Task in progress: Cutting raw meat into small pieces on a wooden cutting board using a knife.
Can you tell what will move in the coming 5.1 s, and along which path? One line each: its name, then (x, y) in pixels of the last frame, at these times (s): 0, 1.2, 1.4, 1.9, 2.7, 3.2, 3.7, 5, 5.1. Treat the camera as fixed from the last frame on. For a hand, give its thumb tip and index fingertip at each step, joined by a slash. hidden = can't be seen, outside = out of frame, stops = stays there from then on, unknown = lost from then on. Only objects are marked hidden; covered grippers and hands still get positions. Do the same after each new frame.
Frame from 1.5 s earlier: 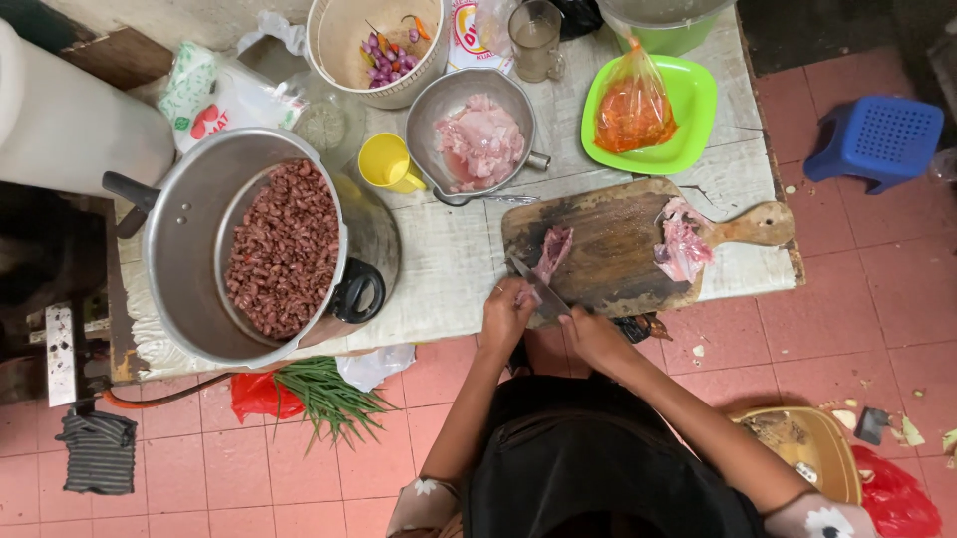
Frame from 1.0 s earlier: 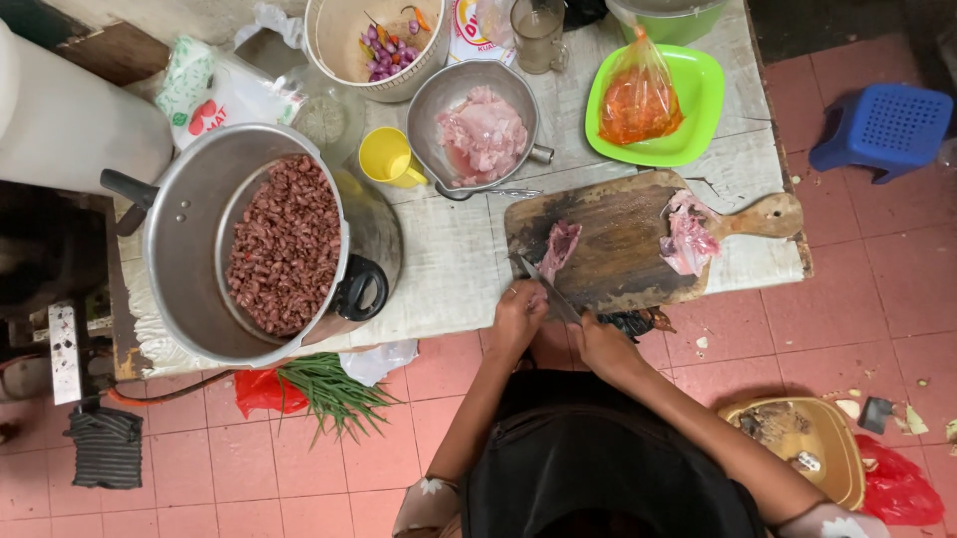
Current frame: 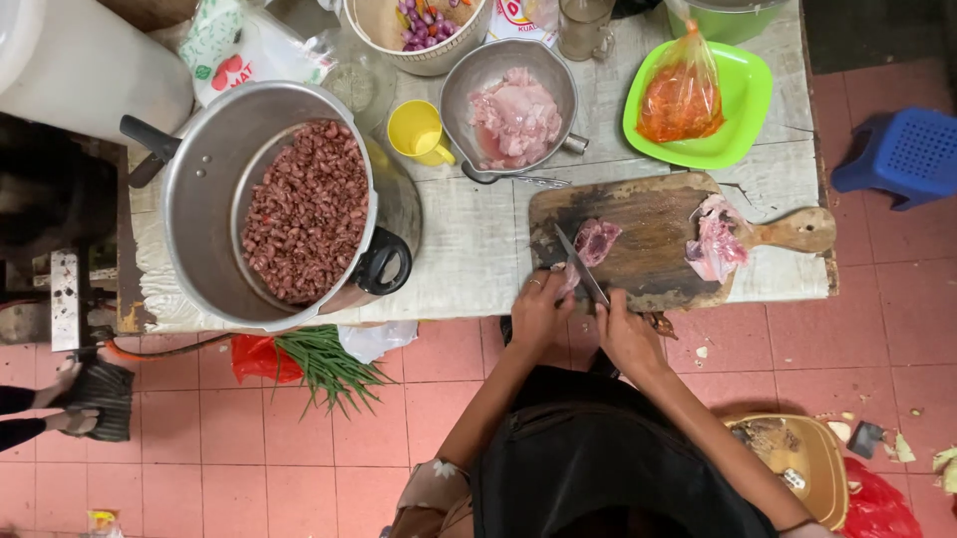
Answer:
kitchen knife: (585, 272) (561, 302) (563, 291) (546, 271) (551, 280) (556, 297) (562, 305) (631, 306) (652, 307)
long piece of raw meat: (589, 250) (543, 251) (557, 251) (566, 248) (569, 250) (566, 255) (570, 251) (573, 243) (573, 243)
small scrap of raw meat: hidden hidden hidden hidden hidden hidden (541, 307) (506, 167) (507, 120)
left hand: (571, 295)/(564, 281) (545, 304)/(540, 301) (548, 306)/(546, 300) (546, 303)/(545, 296) (550, 304)/(546, 297) (548, 305)/(546, 299) (550, 308)/(548, 302) (521, 167)/(513, 159) (515, 125)/(508, 117)
right hand: (597, 311)/(609, 308) (597, 335)/(593, 328) (595, 322)/(590, 306) (577, 311)/(579, 295) (581, 317)/(583, 301) (596, 335)/(591, 323) (585, 337)/(591, 336) (636, 348)/(646, 355) (652, 348)/(661, 352)

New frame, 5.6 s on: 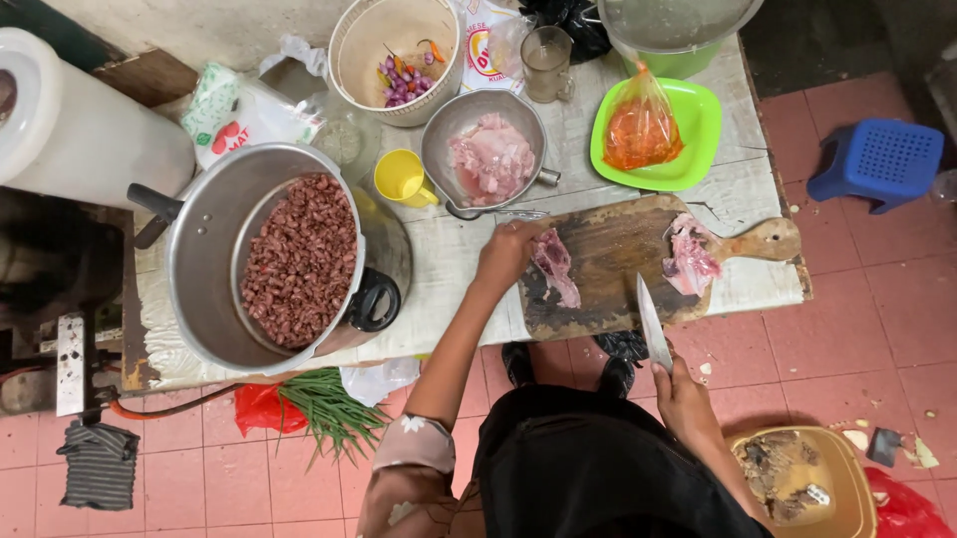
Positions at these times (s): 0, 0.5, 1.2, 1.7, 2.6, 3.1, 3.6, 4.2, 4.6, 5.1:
kitchen knife: (653, 327) (650, 328) (640, 329) (642, 329) (677, 322) (669, 321) (667, 322) (656, 324) (621, 331) (619, 327)
long piece of raw meat: (555, 266) (563, 275) (554, 268) (577, 274) (595, 261) (594, 271) (588, 270) (570, 275) stops
left hand: (530, 242)/(543, 230) (557, 271)/(565, 265) (522, 269)/(529, 241) (582, 271)/(563, 251) (574, 281)/(575, 260) (573, 290)/(582, 267) (599, 283)/(602, 278) (604, 297)/(608, 297) (583, 311)/(584, 293) (576, 310)/(578, 297)
right hand: (660, 374)/(663, 362) (654, 373)/(660, 367) (647, 375)/(653, 370) (649, 376)/(654, 369) (673, 364)/(673, 368) (664, 360)/(667, 361) (659, 363)/(662, 370) (654, 366)/(660, 365) (633, 367)/(635, 371) (627, 363)/(627, 370)

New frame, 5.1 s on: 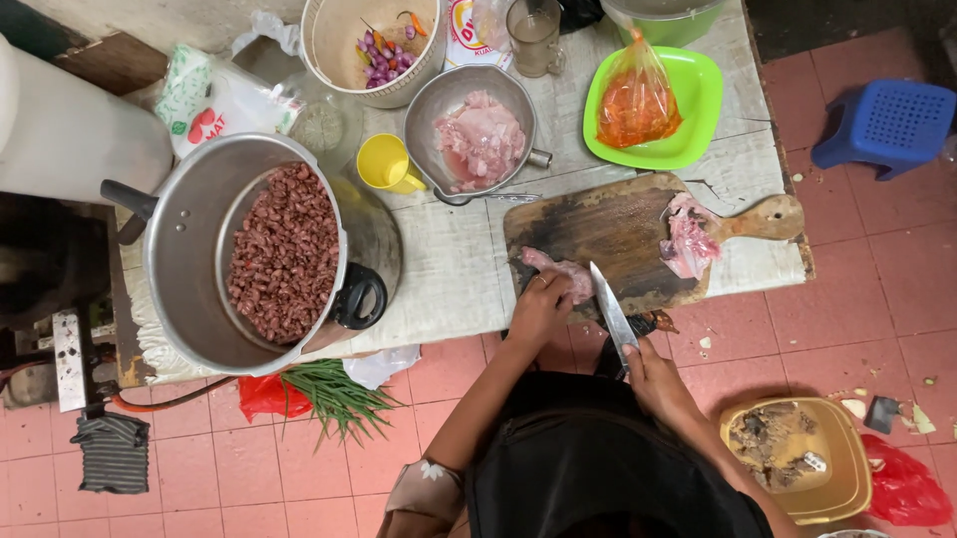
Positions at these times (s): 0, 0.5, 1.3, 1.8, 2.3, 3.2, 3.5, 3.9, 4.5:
kitchen knife: (615, 314) (591, 306) (586, 304) (563, 274) (563, 272) (563, 292) (609, 313) (614, 312) (575, 306)
left hand: (570, 297)/(571, 285) (567, 295)/(566, 289) (562, 295)/(563, 290) (563, 296)/(563, 290) (563, 297)/(561, 290) (553, 297)/(549, 289) (576, 296)/(555, 286) (572, 284)/(571, 269) (556, 293)/(545, 280)
right hand: (623, 350)/(624, 357) (608, 340)/(618, 347) (597, 333)/(608, 342) (583, 312)/(593, 307) (577, 309)/(589, 311) (581, 320)/(591, 314) (623, 354)/(626, 321) (626, 355)/(628, 318) (632, 369)/(600, 323)

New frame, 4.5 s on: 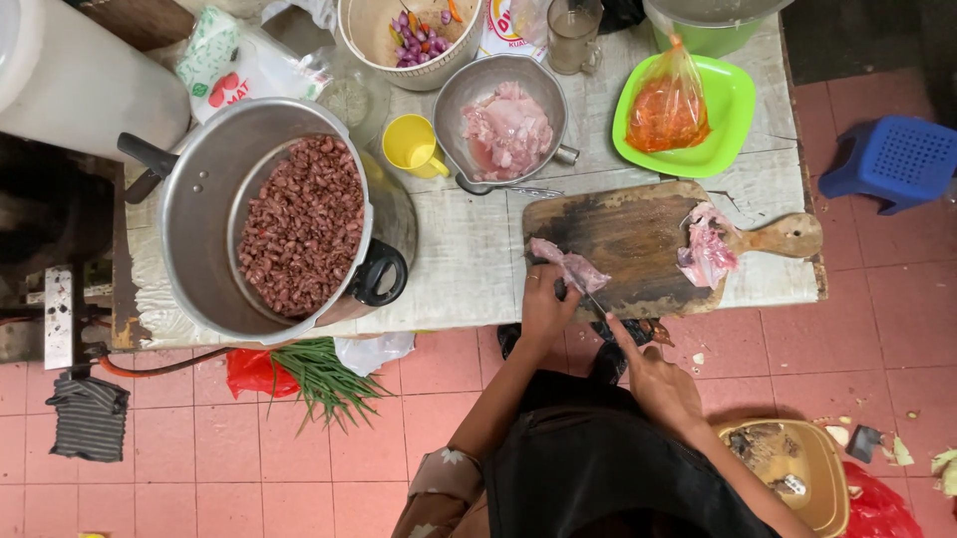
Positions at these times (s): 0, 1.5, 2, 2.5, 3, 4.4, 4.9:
kitchen knife: (591, 299) (579, 298) (582, 300) (601, 313) (594, 304) (570, 297) (572, 294)
right hand: (643, 366)/(615, 318) (631, 354)/(596, 307) (640, 355)/(601, 312) (644, 361)/(622, 325) (621, 360)/(608, 316) (610, 354)/(584, 308) (609, 351)/(585, 307)

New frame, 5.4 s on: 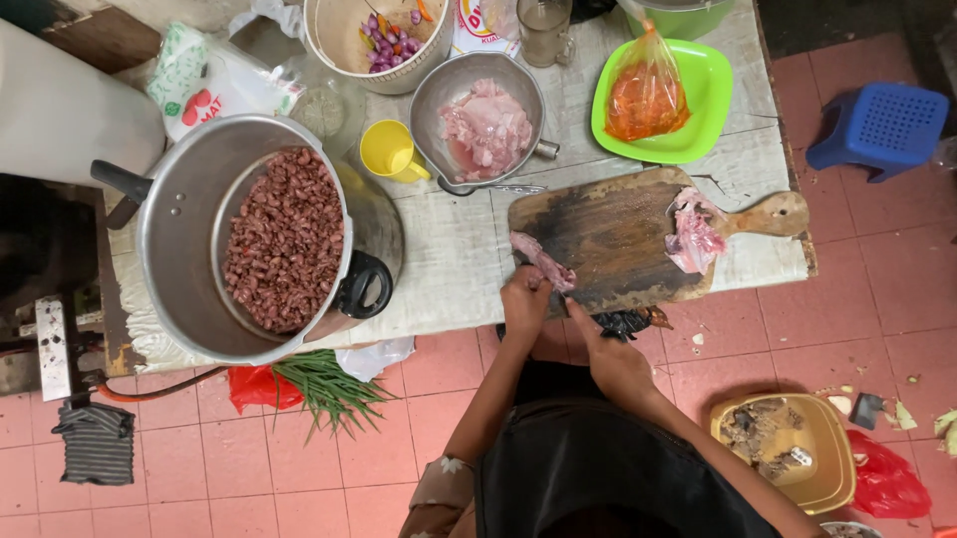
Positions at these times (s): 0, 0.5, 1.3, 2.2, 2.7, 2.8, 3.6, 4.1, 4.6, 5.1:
kitchen knife: (562, 297) (571, 305) (580, 289) (551, 270) (542, 261) (551, 274) (584, 290) (571, 268) (558, 264) (573, 276)
long piece of raw meat: (544, 262) (547, 266) (552, 253) (550, 257) (547, 256) (546, 258) (558, 258) stops
left hand: (544, 280)/(540, 278) (545, 282)/(541, 277) (549, 267)/(533, 258) (543, 268)/(538, 265) (541, 269)/(534, 266) (540, 269)/(533, 265) (539, 266)/(534, 262) (551, 251)/(537, 249) (545, 255)/(539, 254) (543, 253)/(538, 251)
right hand: (603, 347)/(572, 299) (613, 352)/(582, 311) (611, 338)/(592, 295) (583, 312)/(559, 270) (577, 309)/(554, 266) (585, 319)/(560, 275) (640, 344)/(599, 301) (615, 325)/(586, 279) (599, 308)/(563, 266) (627, 328)/(586, 286)

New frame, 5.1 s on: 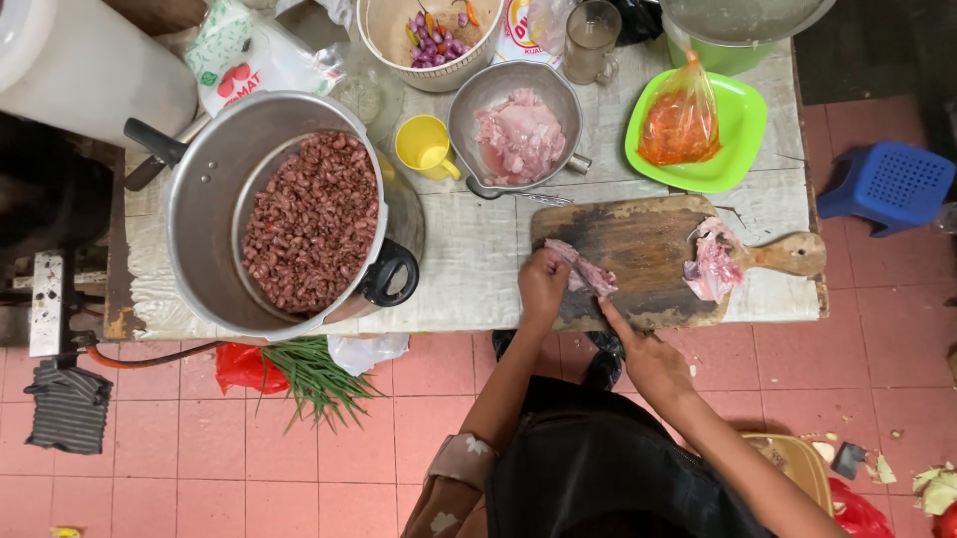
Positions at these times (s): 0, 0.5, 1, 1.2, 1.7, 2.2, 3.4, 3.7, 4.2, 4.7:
kitchen knife: (595, 291) (634, 320) (642, 319) (619, 304) (601, 302) (607, 303) (602, 318) (600, 302) (600, 292) (598, 294)
long piece of raw meat: (580, 267) (602, 273) (571, 259) (570, 262) (570, 262) (566, 261) stops
left hand: (564, 265)/(559, 263) (587, 271)/(600, 246) (569, 266)/(563, 264) (570, 269)/(558, 268) (574, 271)/(564, 270) (567, 268)/(556, 269) stops
right hand: (644, 349)/(607, 302) (664, 382)/(655, 338) (652, 378)/(649, 331) (634, 367)/(625, 317) (638, 371)/(612, 324) (638, 364)/(619, 321) (639, 378)/(616, 335) (631, 362)/(614, 323) (618, 350)/(604, 308) (615, 351)/(604, 311)

